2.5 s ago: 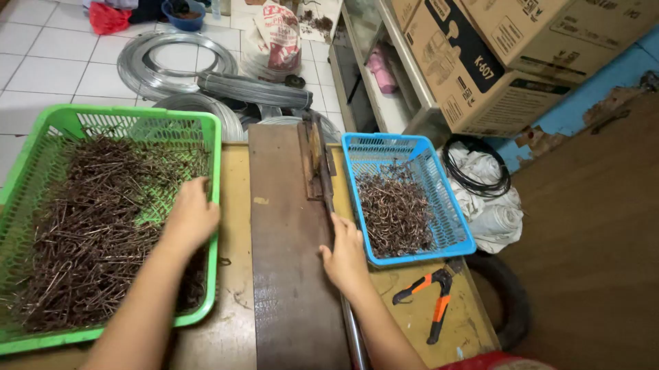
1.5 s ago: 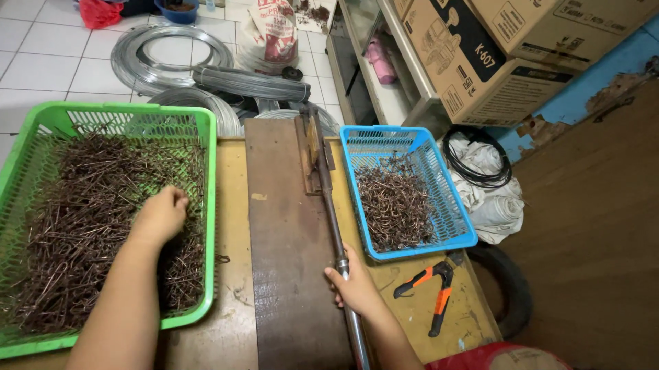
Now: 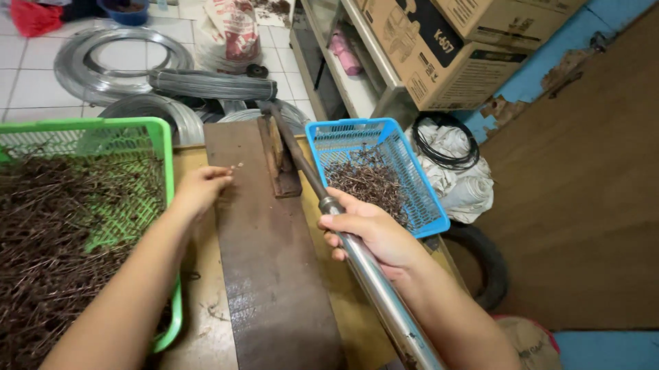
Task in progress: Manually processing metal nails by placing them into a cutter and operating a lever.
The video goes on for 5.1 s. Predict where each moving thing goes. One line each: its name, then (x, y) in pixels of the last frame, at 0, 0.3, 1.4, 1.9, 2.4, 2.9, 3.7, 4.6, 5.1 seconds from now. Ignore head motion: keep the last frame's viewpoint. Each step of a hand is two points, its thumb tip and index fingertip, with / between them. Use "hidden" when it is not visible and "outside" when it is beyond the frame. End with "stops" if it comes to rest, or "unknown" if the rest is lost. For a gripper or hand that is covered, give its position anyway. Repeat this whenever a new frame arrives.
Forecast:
long metal cutter lever: (331, 209) (332, 206) (328, 247) (325, 259) (326, 258) (322, 260) stops
small rusty nail: (236, 168) (262, 162) hidden (272, 159) (275, 159) (278, 158) (275, 157) hidden hidden
left hand: (235, 179)/(232, 170) (260, 163)/(259, 159) (272, 157)/(269, 147) (266, 159)/(268, 158) (267, 160)/(271, 158) (269, 159)/(272, 158) (352, 233)/(366, 209) (349, 233)/(365, 213) (353, 233)/(368, 203)
right hand: (325, 219)/(320, 191) (325, 219)/(324, 192) (316, 257)/(322, 225) (312, 267)/(321, 235) (314, 267)/(322, 237) (311, 268)/(317, 238) (307, 272)/(313, 252) (311, 275)/(313, 267) (312, 269)/(312, 265)

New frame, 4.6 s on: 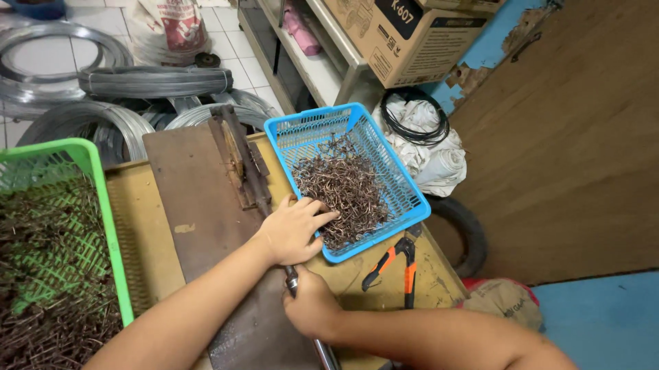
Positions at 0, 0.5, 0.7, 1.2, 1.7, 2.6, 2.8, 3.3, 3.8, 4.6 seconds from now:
small rusty nail: hidden hidden hidden hidden hidden (218, 167) (218, 166) (222, 166) (224, 168) (226, 191)
left hand: (322, 240)/(337, 214) (326, 238)/(339, 203) (327, 235)/(338, 199) (325, 236)/(335, 201) (324, 240)/(334, 204) (210, 164)/(213, 167) (210, 164)/(214, 168) (216, 166)/(217, 160) (217, 167)/(220, 164) (220, 193)/(222, 192)
right hand: (286, 292)/(287, 281) (286, 284)/(287, 278) (289, 282)/(288, 273) (288, 277)/(290, 274) (283, 283)/(289, 276) (279, 284)/(293, 256) (278, 285)/(292, 256) (282, 288)/(291, 265) (278, 289)/(290, 250) (280, 286)/(294, 242)

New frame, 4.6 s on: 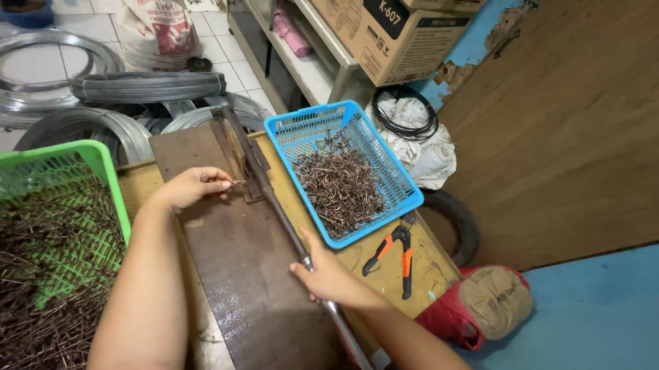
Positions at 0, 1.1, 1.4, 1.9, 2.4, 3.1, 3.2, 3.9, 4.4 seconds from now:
long metal cutter lever: (308, 263) (299, 266) (299, 267) (298, 267) (299, 265) (300, 268) (300, 267) (302, 238) (302, 247)
small rusty nail: hidden hidden hidden hidden (58, 215) (163, 184) (174, 181) (229, 165) (232, 161)
left hand: (230, 186)/(231, 186) (179, 175)/(191, 168) (100, 230)/(57, 211) (113, 240)/(114, 247) (46, 206)/(67, 212) (162, 195)/(162, 183) (185, 195)/(187, 186) (223, 168)/(223, 163) (227, 163)/(227, 158)
right hand: (291, 267)/(301, 227) (289, 268)/(290, 238) (286, 270)/(287, 228) (285, 271)/(287, 228) (286, 271)/(288, 228) (287, 273)/(288, 229) (286, 272)/(287, 228) (290, 250)/(288, 202) (290, 257)/(288, 212)

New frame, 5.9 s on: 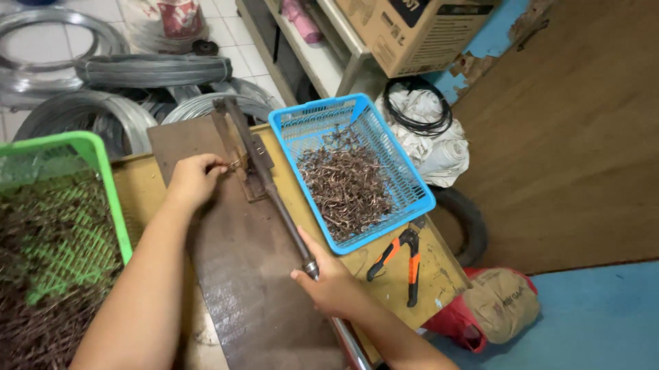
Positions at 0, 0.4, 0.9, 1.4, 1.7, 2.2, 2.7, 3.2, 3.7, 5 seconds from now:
long metal cutter lever: (311, 268) (311, 266) (308, 269) (307, 268) (306, 269) (306, 271) (305, 273) (309, 274) (306, 272) (318, 246)
small rusty nail: (234, 164) (234, 165) (238, 160) (238, 162) (238, 163) (238, 163) (238, 163) (238, 163) (238, 163) (245, 187)
left hand: (223, 168)/(227, 166) (223, 167)/(226, 165) (228, 164)/(231, 162) (256, 165)/(259, 138) (332, 223)/(347, 194) (335, 227)/(346, 201) (335, 230)/(348, 200) (339, 231)/(349, 199) (341, 229)/(344, 196) (237, 186)/(240, 184)
right hand: (296, 273)/(298, 228) (297, 271)/(298, 225) (293, 272)/(292, 226) (294, 272)/(294, 227) (294, 270)/(292, 240) (288, 281)/(298, 247) (298, 276)/(298, 264) (303, 278)/(300, 268) (299, 273)/(299, 260) (302, 258)/(314, 214)

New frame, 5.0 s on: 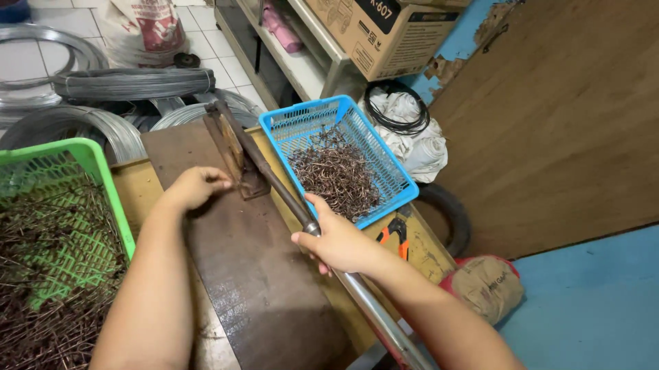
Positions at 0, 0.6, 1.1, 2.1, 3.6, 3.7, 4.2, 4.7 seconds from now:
long metal cutter lever: (312, 229) (300, 264) (299, 265) (296, 266) (299, 265) (299, 266) (301, 263) (305, 247)
small rusty nail: hidden hidden hidden hidden (119, 195) (141, 192) (211, 176) (226, 166)
left hand: (229, 184)/(231, 182) (254, 166)/(277, 153) (192, 162)/(201, 158) (127, 263)/(119, 257) (95, 210)/(94, 199) (127, 205)/(124, 192) (193, 184)/(198, 179) (213, 170)/(217, 166)
right hand: (297, 240)/(306, 201) (290, 267)/(299, 233) (288, 267)/(288, 228) (286, 268)/(282, 230) (288, 268)/(283, 230) (288, 268)/(284, 229) (294, 276)/(291, 229) (298, 261)/(292, 216)

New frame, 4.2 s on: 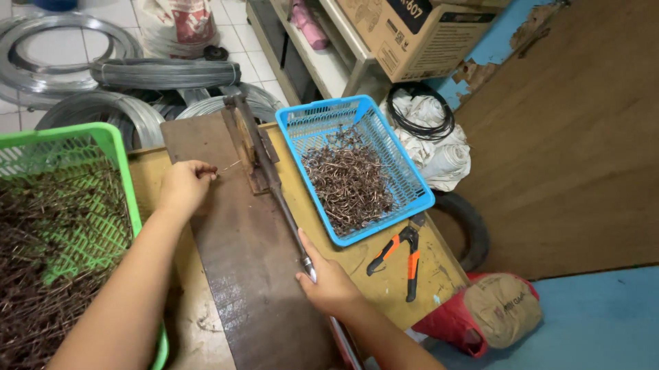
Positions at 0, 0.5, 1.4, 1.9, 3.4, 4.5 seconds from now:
long metal cutter lever: (308, 263) (312, 248) (305, 255) stops
small rusty nail: (228, 168) (243, 159) (248, 150) stops
left hand: (209, 175)/(215, 170) (230, 163)/(234, 158) (241, 156)/(244, 152) (303, 191)/(318, 166) (329, 214)/(341, 189) (315, 200)/(322, 178)
right hand: (299, 275)/(301, 228) (304, 262)/(302, 215) (297, 266)/(299, 224) (301, 266)/(300, 223) (301, 265)/(306, 263) (301, 262)/(304, 252)

